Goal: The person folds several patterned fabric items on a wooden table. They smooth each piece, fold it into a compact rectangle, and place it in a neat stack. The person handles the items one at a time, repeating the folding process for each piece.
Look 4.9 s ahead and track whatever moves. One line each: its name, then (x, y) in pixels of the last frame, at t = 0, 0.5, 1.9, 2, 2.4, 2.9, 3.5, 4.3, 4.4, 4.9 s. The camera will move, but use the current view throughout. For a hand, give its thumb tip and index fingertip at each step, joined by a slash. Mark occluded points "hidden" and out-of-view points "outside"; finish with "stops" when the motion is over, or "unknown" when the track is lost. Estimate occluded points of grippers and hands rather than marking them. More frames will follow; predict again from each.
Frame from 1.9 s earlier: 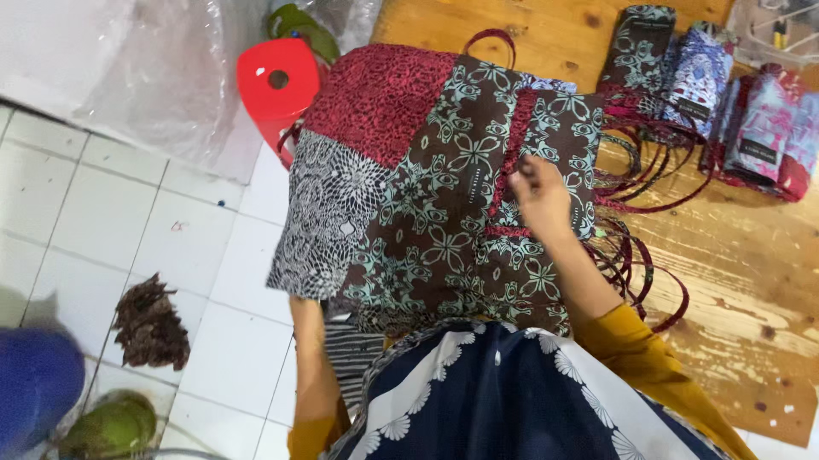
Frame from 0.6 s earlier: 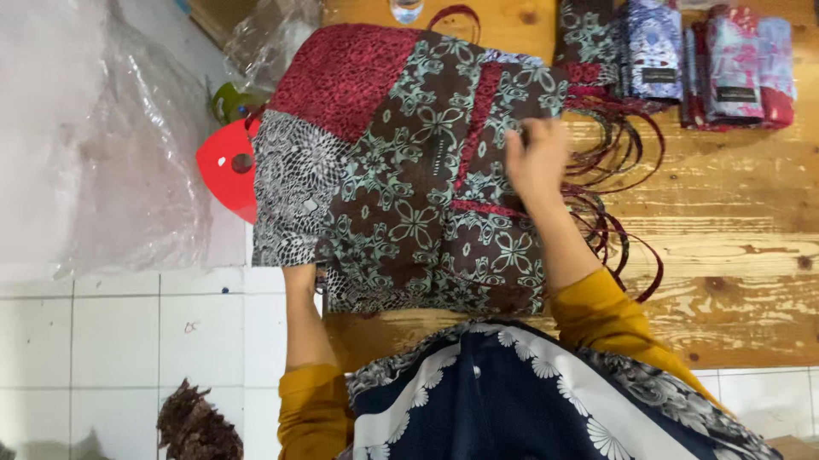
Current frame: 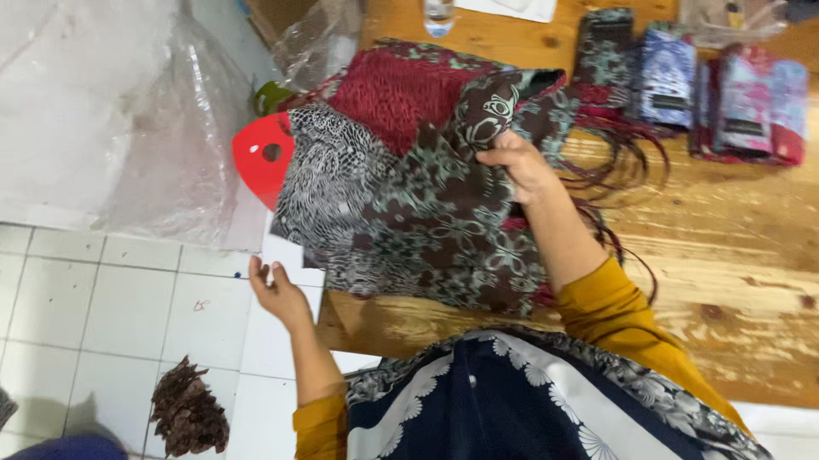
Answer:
red, brown and black-white patchwork tote bag: (409, 185) (652, 247) (701, 273) (722, 281) (690, 279) (722, 283) (794, 294) (791, 275) (727, 283) (706, 297)
left hand: (274, 264)/(255, 256) (504, 286)/(481, 263) (583, 283)/(570, 273) (603, 290)/(587, 275) (597, 292)/(578, 284) (710, 302)/(707, 288) outside (673, 281)/(666, 263) (617, 313)/(606, 300) (646, 229)/(629, 193)
right hand: (477, 158)/(464, 128) (801, 265)/(764, 235) outside outside/(808, 376) (801, 384)/(760, 372) outside/(817, 367) outside outside outside (747, 300)/(734, 257)

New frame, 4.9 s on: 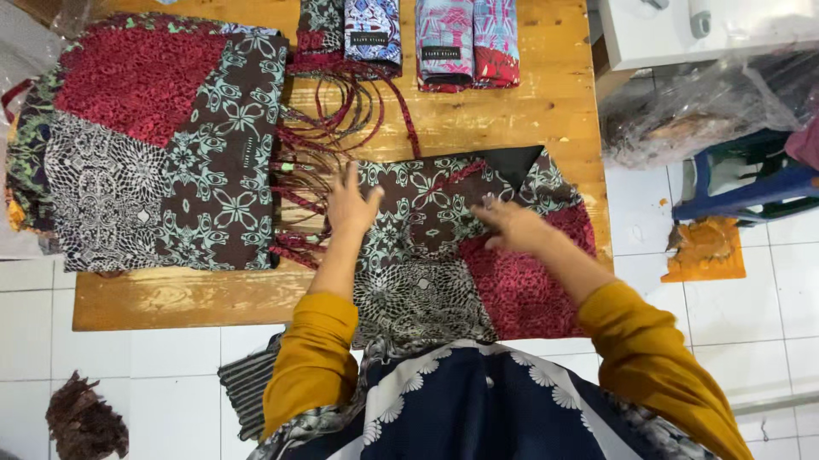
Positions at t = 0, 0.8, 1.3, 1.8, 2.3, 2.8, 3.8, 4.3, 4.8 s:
red, brown and black-white patchwork tote bag: (467, 249) (481, 226) (475, 233) (471, 231) (460, 237) (470, 238) (477, 258) (479, 247) (480, 259)
left hand: (377, 190)/(350, 159) (406, 146)/(398, 134) (447, 74)/(423, 81) (377, 218)/(370, 221) (355, 316)/(335, 306) (365, 336)/(351, 320) (352, 116)/(346, 110) (383, 291)/(386, 263) (356, 344)/(336, 338)
right hand: (494, 246)/(476, 207) (556, 99)/(562, 78) (502, 84)/(494, 53) (561, 156)/(590, 133) (539, 261)/(551, 234) (592, 305)/(610, 302) (582, 136)/(584, 139) (596, 248)/(599, 217) (604, 310)/(649, 302)

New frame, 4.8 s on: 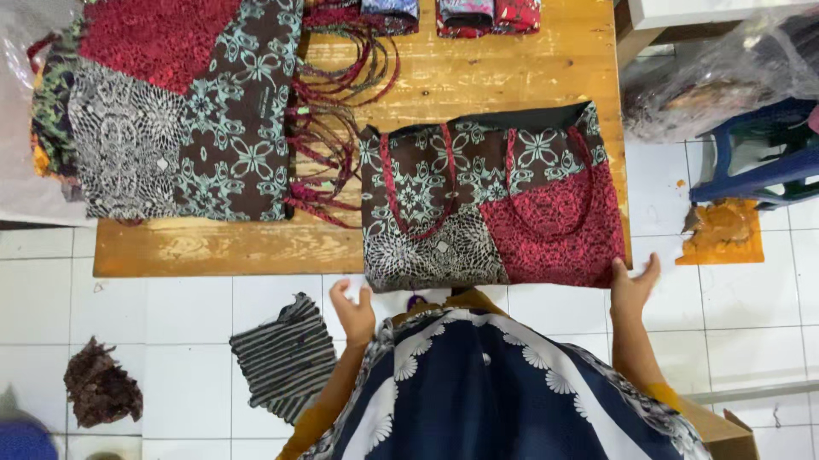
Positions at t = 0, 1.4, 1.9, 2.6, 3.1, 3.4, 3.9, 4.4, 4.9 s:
red, brown and black-white patchwork tote bag: (490, 202) (488, 193) (494, 204) (489, 185) (501, 182) (491, 168) (481, 168) (487, 186) (504, 185)
left hand: (365, 282)/(346, 276) (369, 260)/(397, 243) (391, 226)/(395, 222) (366, 183)/(366, 195) (416, 164)/(405, 141) (395, 154)/(386, 155) (391, 148)/(384, 148) (367, 74)/(360, 57) (358, 53)/(366, 27)
right hand: (614, 247)/(658, 238) (620, 232)/(620, 224) (652, 202)/(647, 201) (597, 150)/(591, 144) (603, 143)/(603, 138) (603, 107)/(599, 96) (571, 90)/(576, 84) stops

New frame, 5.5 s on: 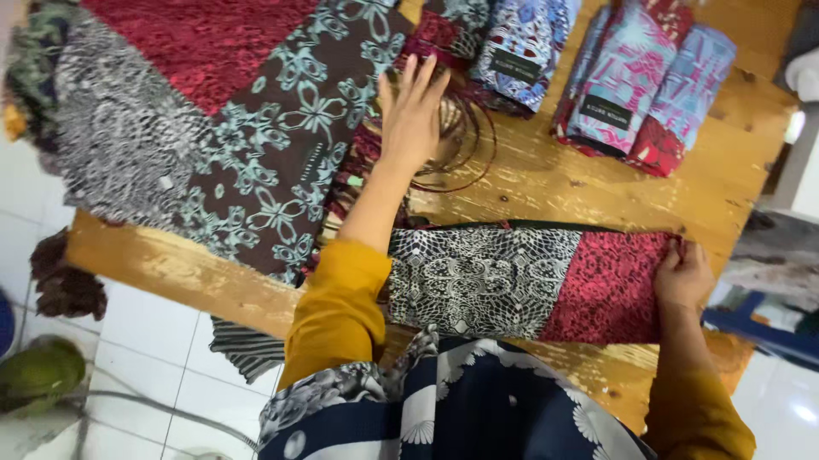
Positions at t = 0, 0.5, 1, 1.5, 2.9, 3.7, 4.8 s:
red, brown and black-white patchwork tote bag: (531, 281) (533, 267) (531, 279) (525, 271) (541, 283) (529, 268) (482, 404)
left hand: (432, 103)/(443, 75) (353, 153)/(335, 118) (447, 244)/(439, 229) (488, 257)/(491, 239) (442, 260)/(444, 228) (445, 256)/(441, 261) (471, 229)/(499, 232)
right hand: (675, 244)/(678, 254) (669, 234)/(671, 229) (673, 243)/(679, 235) (667, 244)/(682, 236) (650, 307)/(692, 302) (647, 303)/(653, 298) outside

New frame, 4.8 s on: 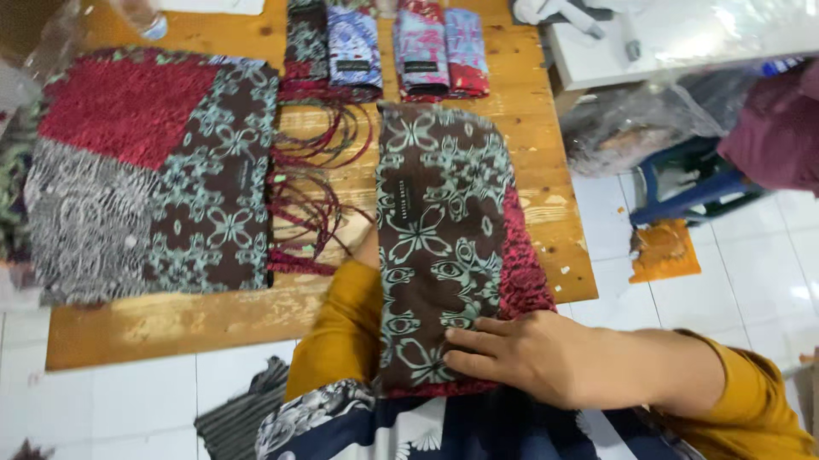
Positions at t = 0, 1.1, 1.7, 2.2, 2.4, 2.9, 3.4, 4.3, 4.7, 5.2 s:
red, brown and black-white patchwork tote bag: (454, 249) (449, 221) (452, 202) (450, 220) (513, 212) (444, 187) (442, 198) (450, 189) (447, 189) (443, 179)
left hand: (395, 165)/(420, 165) (414, 302)/(401, 298) (420, 308)/(409, 309) (420, 270)/(455, 271) (388, 220)/(421, 201) (380, 140)/(360, 112) (483, 288)/(481, 259) (485, 311)/(476, 273) (462, 303)/(475, 279) (444, 259)/(439, 265)
right hand: (516, 375)/(452, 349) (468, 288)/(463, 262) (439, 338)/(436, 292) (473, 243)/(465, 215) (597, 242)/(589, 184) (508, 296)/(497, 291) (498, 272)/(491, 246) (515, 300)/(493, 266) (524, 280)/(507, 258) (491, 213)/(502, 214)

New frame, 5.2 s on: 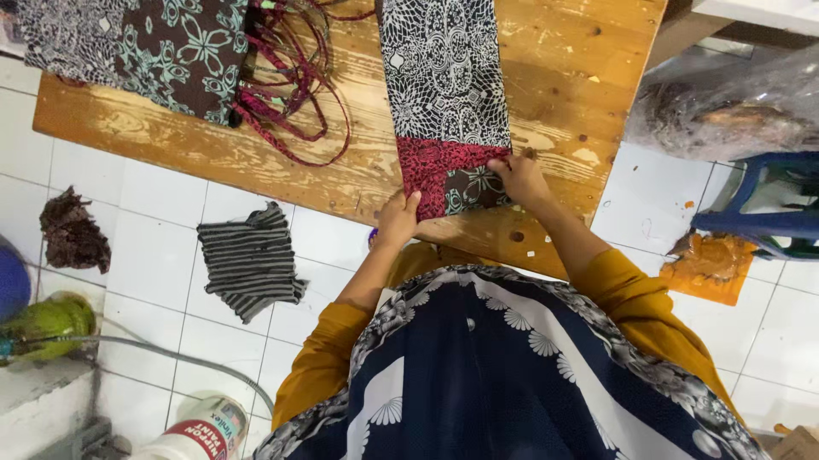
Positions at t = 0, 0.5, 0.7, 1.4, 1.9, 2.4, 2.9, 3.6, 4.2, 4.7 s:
red, brown and black-white patchwork tote bag: (448, 102) (449, 102) (442, 95) (450, 101) (442, 113) (443, 133) (452, 140) stops
left hand: (417, 192)/(412, 198) (416, 186)/(406, 185) (431, 233)/(432, 183) (414, 185)/(414, 173) (409, 186)/(386, 154) (433, 182)/(432, 153) (405, 111)/(416, 105) (394, 115)/(388, 81) (403, 132)/(393, 118) (399, 141)/(392, 132)
right hand: (488, 160)/(502, 167) (469, 218)/(454, 181) (475, 212)/(452, 178) (487, 157)/(497, 155) (443, 205)/(430, 172) (441, 131)/(444, 101) (476, 74)/(464, 52) (485, 86)/(475, 76) (501, 124)/(476, 100) (482, 120)/(479, 108)

